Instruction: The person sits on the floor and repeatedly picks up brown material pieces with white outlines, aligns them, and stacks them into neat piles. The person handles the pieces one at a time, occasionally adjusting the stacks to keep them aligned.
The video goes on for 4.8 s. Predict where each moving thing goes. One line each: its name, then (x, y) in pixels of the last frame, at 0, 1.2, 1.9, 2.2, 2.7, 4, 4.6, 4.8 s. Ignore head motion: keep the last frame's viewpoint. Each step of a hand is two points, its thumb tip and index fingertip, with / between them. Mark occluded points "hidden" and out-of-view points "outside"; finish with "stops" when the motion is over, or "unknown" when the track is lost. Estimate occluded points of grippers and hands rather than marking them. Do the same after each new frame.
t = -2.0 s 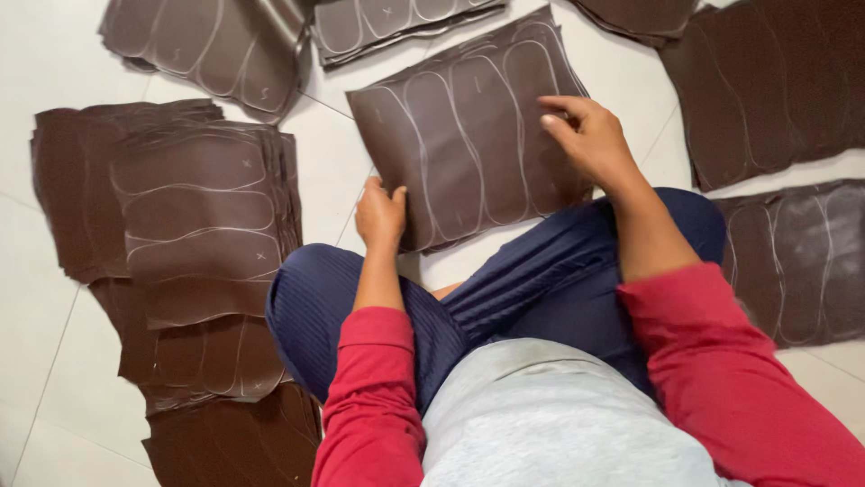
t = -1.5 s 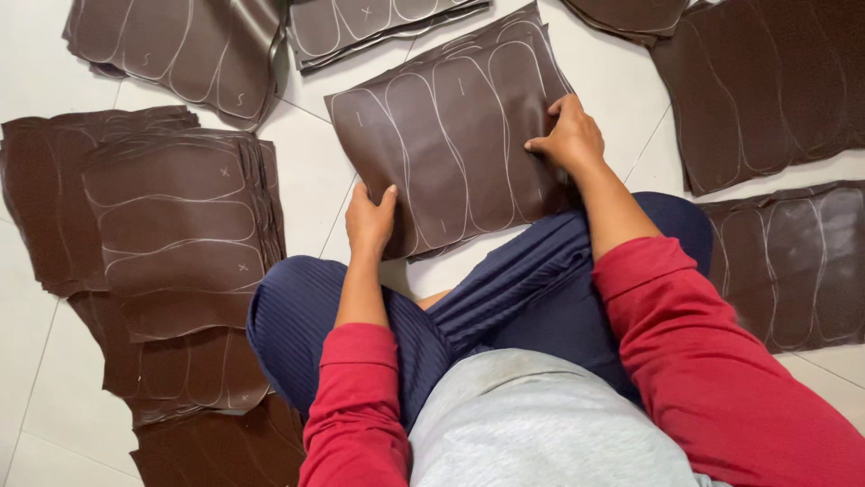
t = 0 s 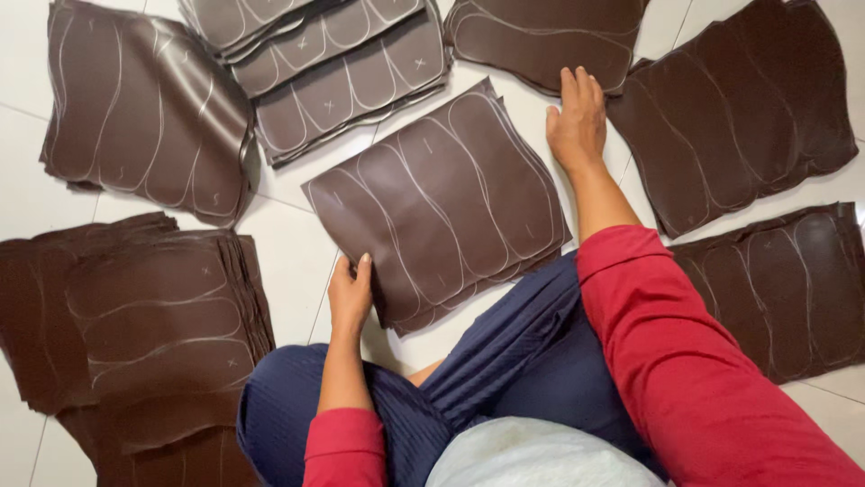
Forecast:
brown sheet with white outlines marked 1: (543, 34) (462, 200) (471, 185) (463, 193) (458, 194) (430, 207) stops
brown sheets with white outlines marked 0: hidden (545, 80) (545, 80) (545, 80) (545, 80) (545, 80) (534, 54) (531, 46)
left hand: (367, 258)/(361, 262) (414, 262)/(403, 256) (394, 251)/(366, 251) (376, 249)/(351, 241) (369, 247)/(347, 243) (374, 254)/(363, 246) stops
right hand: (551, 108)/(566, 69) (460, 185)/(467, 143) (415, 232)/(434, 230) (419, 222)/(430, 216) (413, 227)/(420, 205) (448, 152)/(455, 118) unknown

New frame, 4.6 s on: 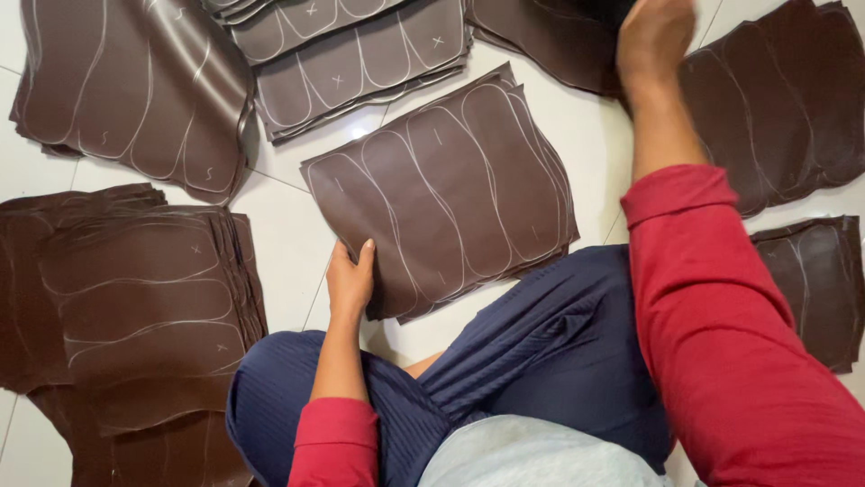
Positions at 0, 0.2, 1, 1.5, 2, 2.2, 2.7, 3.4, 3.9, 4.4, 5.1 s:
brown sheet with white outlines marked 1: (441, 193) (441, 195) (443, 196) (437, 192) (358, 166) (358, 166) (358, 166) (358, 166) (374, 147) hidden hidden
brown sheets with white outlines marked 0: (561, 40) (557, 31) (566, 28) (538, 61) (456, 203) (455, 216) (460, 209) (445, 209) (443, 226) (443, 292) (404, 176)
left hand: (370, 241)/(358, 234) (369, 243)/(357, 235) (372, 242)/(359, 233) (380, 236)/(337, 218) (387, 226)/(387, 241) (399, 233)/(382, 247) (398, 229)/(381, 250) (407, 236)/(384, 238) (410, 238)/(398, 224) (389, 212)/(394, 208) (332, 211)/(348, 203)

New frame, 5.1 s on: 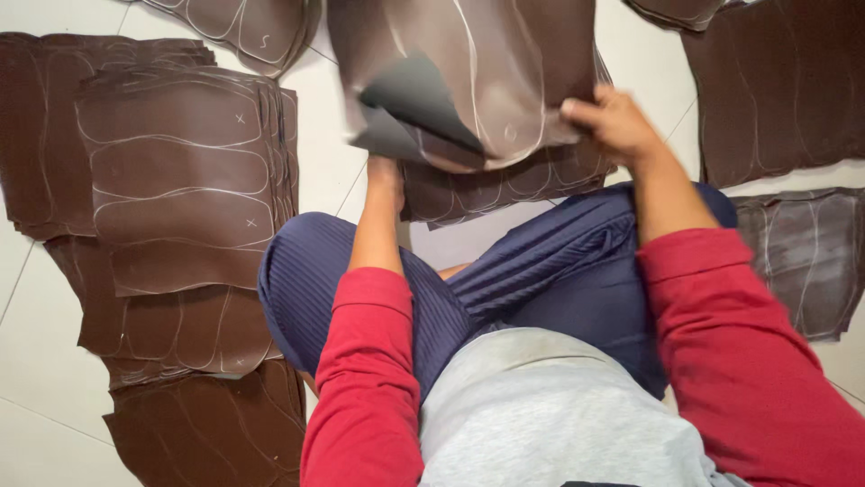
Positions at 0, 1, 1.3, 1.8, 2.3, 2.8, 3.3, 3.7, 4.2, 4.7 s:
brown sheets with white outlines marked 0: (466, 74) (490, 109) (490, 111) (486, 113) (492, 110) stops
left hand: (373, 119)/(384, 122) (431, 157)/(422, 149) (425, 153)/(415, 142) (412, 160)/(387, 121) (419, 167)/(419, 135) (425, 161)/(422, 132) (416, 164)/(417, 135) (411, 164)/(409, 136) (426, 155)/(421, 127) (437, 154)/(432, 122)
right hand: (572, 106)/(570, 105) (577, 138)/(590, 141) (580, 135)/(590, 133) (601, 116)/(616, 100) (659, 125)/(704, 93) (657, 121)/(700, 87) (703, 249)/(709, 247) (645, 274)/(685, 262) (677, 257)/(703, 250) (735, 154)/(735, 143)

